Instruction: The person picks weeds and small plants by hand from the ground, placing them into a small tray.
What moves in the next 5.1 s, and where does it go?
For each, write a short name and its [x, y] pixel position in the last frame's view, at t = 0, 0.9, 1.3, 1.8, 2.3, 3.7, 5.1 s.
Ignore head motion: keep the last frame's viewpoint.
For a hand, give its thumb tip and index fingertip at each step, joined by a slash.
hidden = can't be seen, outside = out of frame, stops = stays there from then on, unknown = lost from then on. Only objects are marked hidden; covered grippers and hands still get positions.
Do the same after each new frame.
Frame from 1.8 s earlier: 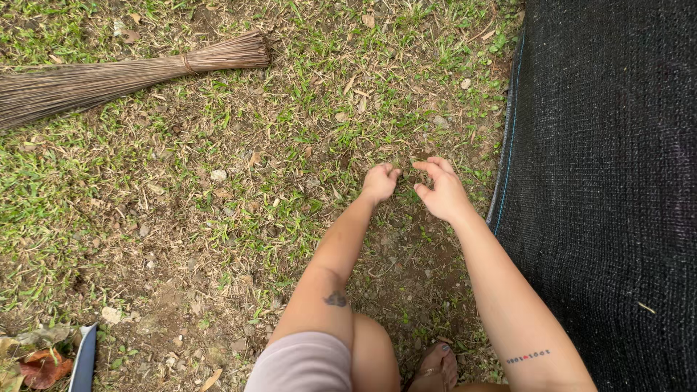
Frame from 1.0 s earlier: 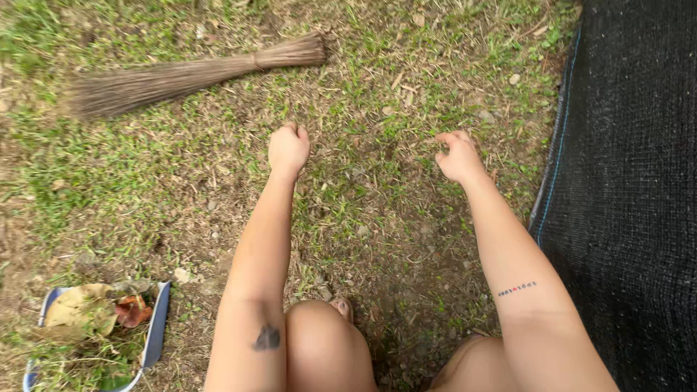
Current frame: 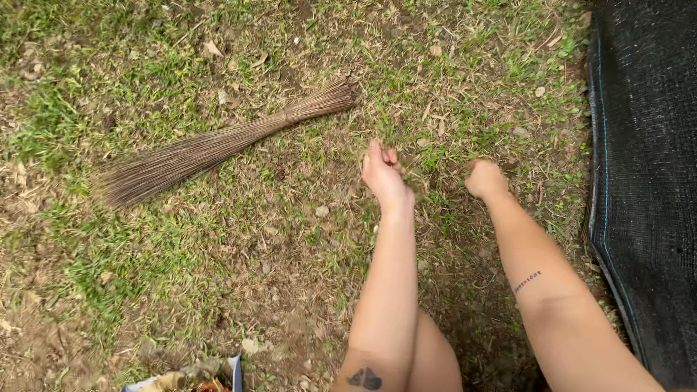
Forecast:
bunch of grass and weeds: [384, 154] [306, 162] [315, 166] [320, 163] [333, 166] [324, 171] [351, 173]
left hand: [372, 144]/[383, 155] [302, 158]/[313, 174] [314, 160]/[325, 178] [322, 155]/[330, 175] [335, 161]/[342, 178] [324, 167]/[331, 184] [358, 169]/[361, 185]
right hand: [469, 181]/[467, 166] [414, 182]/[434, 180] [422, 180]/[420, 178] [430, 174]/[424, 174] [486, 123]/[480, 123] [437, 179]/[434, 171] [471, 147]/[480, 155]

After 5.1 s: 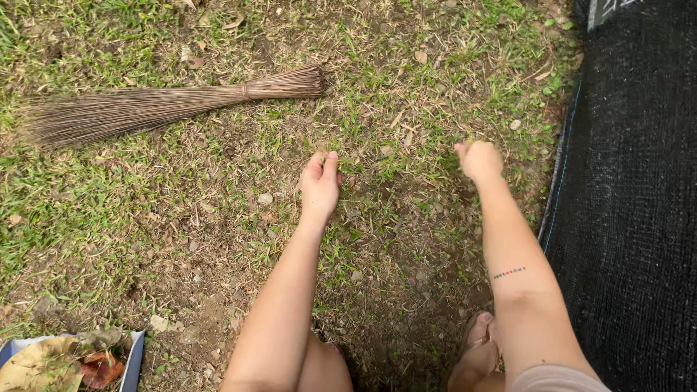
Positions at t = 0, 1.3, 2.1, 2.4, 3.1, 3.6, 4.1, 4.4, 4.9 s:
bunch of grass and weeds: [326, 156] [300, 166] [302, 168] [307, 167] [310, 173] [308, 173] [315, 173] stops
left hand: [333, 152]/[335, 169] [305, 160]/[308, 178] [306, 163]/[309, 181] [315, 164]/[319, 181] [314, 168]/[315, 187] [314, 170]/[317, 187] [321, 168]/[323, 188] [324, 170]/[327, 187] [324, 173]/[326, 192]
right hand: [457, 144]/[465, 154] [414, 178]/[420, 177] [444, 174]/[443, 176] [500, 166]/[504, 173] [456, 168]/[453, 170] [457, 179]/[461, 168] [454, 170]/[454, 169] [445, 160]/[441, 156] [426, 188]/[441, 179]

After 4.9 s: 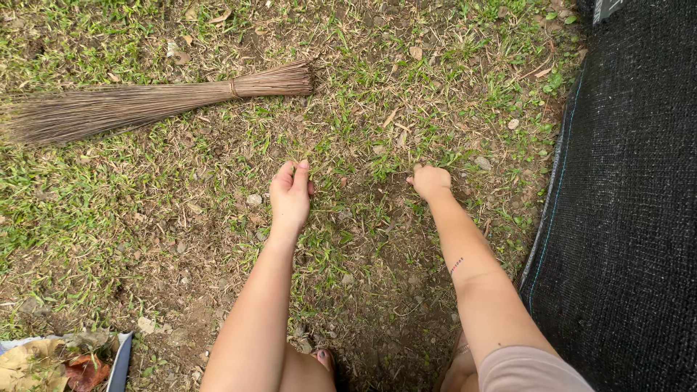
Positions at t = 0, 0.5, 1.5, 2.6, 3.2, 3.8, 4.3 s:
bunch of grass and weeds: [297, 167] [291, 170] [307, 156] [340, 158] [350, 162] stops
left hand: [304, 162]/[306, 181] [298, 164]/[300, 182] [314, 153]/[318, 168] [345, 156]/[343, 172] [354, 159]/[352, 174] stops
right hand: [408, 178]/[422, 170] [464, 175]/[464, 176] [506, 185]/[512, 186] [449, 205]/[453, 215] [426, 199]/[429, 192] [438, 203]/[438, 200] [454, 185]/[464, 188]

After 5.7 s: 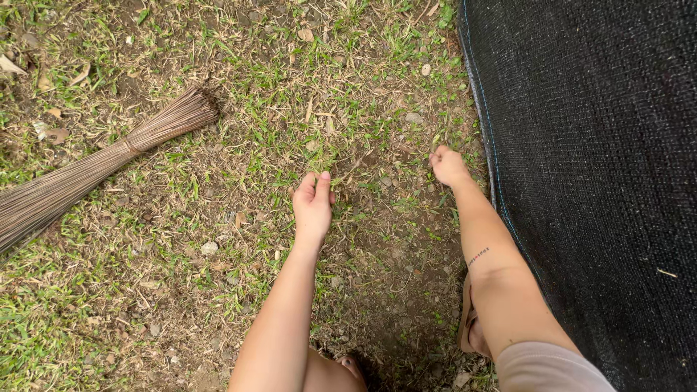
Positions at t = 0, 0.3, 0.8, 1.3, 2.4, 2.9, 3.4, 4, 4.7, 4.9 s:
bunch of grass and weeds: [323, 177] [325, 178] [323, 176] [313, 180] [100, 291] outside outside hidden hidden hidden
left hand: [325, 175]/[327, 192] [327, 173]/[329, 191] [326, 173]/[329, 189] [317, 174]/[326, 187] [92, 283]/[108, 262] outside outside [111, 239]/[105, 238] [162, 230]/[154, 230] [167, 225]/[154, 235]
right hand: [432, 155]/[435, 161] [431, 161]/[432, 160] [426, 168]/[430, 169] [367, 132]/[376, 141] [105, 307]/[33, 285] [103, 367]/[45, 371] [202, 232]/[168, 213] [267, 153]/[261, 140] [239, 191]/[217, 167] [237, 194]/[215, 172]

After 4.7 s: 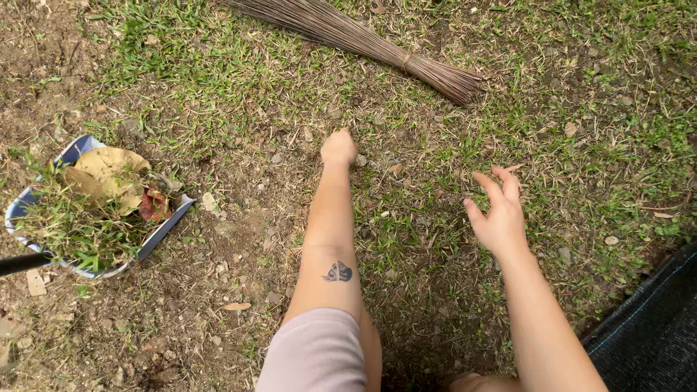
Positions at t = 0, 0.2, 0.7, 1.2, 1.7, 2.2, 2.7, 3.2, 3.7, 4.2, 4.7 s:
small weed clump with soil: hidden hidden hidden hidden hidden hidden [380, 159] [303, 157] hidden hidden hidden
left hand: [353, 143]/[347, 136] [359, 144]/[343, 138] [350, 145]/[350, 148] [365, 149]/[352, 148] [372, 170]/[371, 172] [388, 183]/[387, 182] [373, 149]/[371, 158] [298, 154]/[289, 157] [258, 158]/[254, 152] [413, 156]/[411, 150] [398, 156]/[395, 154]
right hand: [467, 203]/[477, 175] [462, 202]/[471, 175] [436, 207]/[444, 179] [439, 206]/[449, 178] [461, 234]/[467, 205] [485, 218]/[496, 187] [483, 175]/[491, 144] [478, 169]/[476, 142] [484, 145]/[492, 116] [494, 138]/[500, 115] [498, 133]/[502, 109]

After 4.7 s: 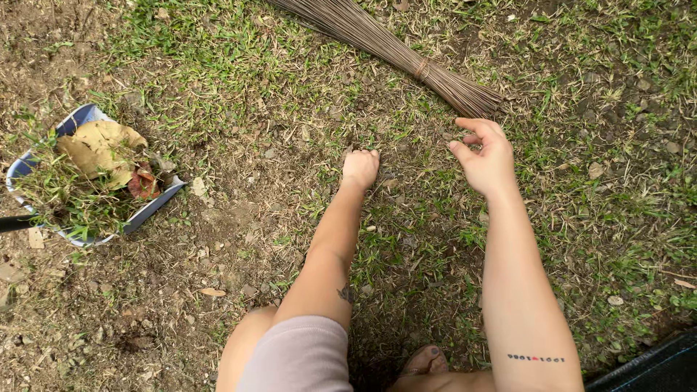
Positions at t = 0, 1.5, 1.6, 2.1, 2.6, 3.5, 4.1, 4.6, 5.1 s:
left hand: [371, 161]/[368, 160] [350, 180]/[351, 179] [354, 183]/[353, 183] [348, 197]/[345, 195] [368, 192]/[358, 191] [358, 205]/[362, 200] [363, 208]/[362, 209] [370, 179]/[370, 170] [347, 198]/[350, 190]
right hand: [453, 145]/[458, 122] [426, 139]/[427, 116] [423, 142]/[424, 121] [427, 140]/[428, 119] [426, 139]/[427, 117] [422, 153]/[424, 132] [422, 148]/[423, 129] [416, 149]/[418, 128] [414, 148]/[416, 129]

